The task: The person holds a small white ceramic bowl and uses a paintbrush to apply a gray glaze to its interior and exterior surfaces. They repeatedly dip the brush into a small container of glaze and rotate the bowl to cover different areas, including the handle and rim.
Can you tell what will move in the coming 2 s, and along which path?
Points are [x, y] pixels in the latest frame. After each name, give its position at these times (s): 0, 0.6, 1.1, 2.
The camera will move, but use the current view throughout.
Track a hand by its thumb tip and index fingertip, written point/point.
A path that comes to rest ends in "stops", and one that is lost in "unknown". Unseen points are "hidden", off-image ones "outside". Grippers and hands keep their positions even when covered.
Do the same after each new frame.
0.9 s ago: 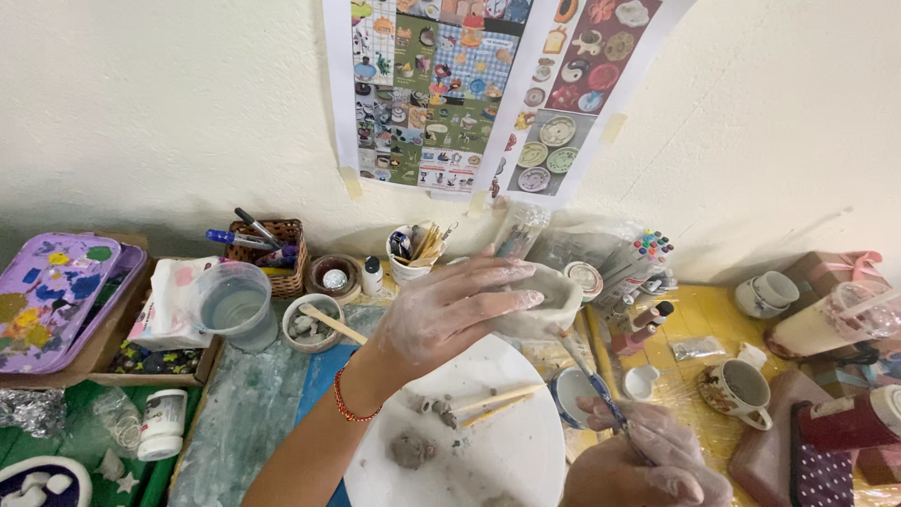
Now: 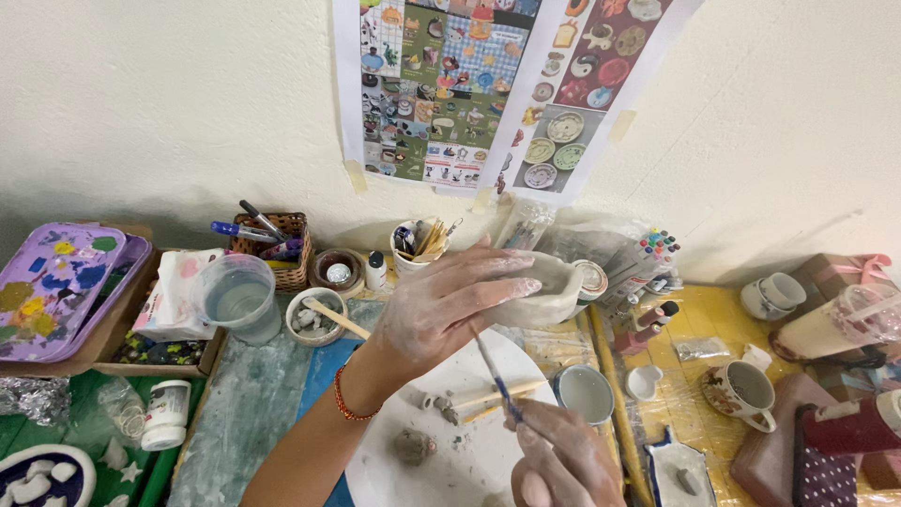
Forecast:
blue-handled paintbrush: [501, 387] [605, 392] [620, 401] [558, 393]
left hand: [508, 313]/[526, 281] [499, 312]/[520, 287] [509, 326]/[527, 301] [508, 325]/[531, 296]
right hand: [528, 461]/[535, 432] [695, 472]/[663, 430] [707, 450]/[666, 419] [630, 448]/[606, 406]

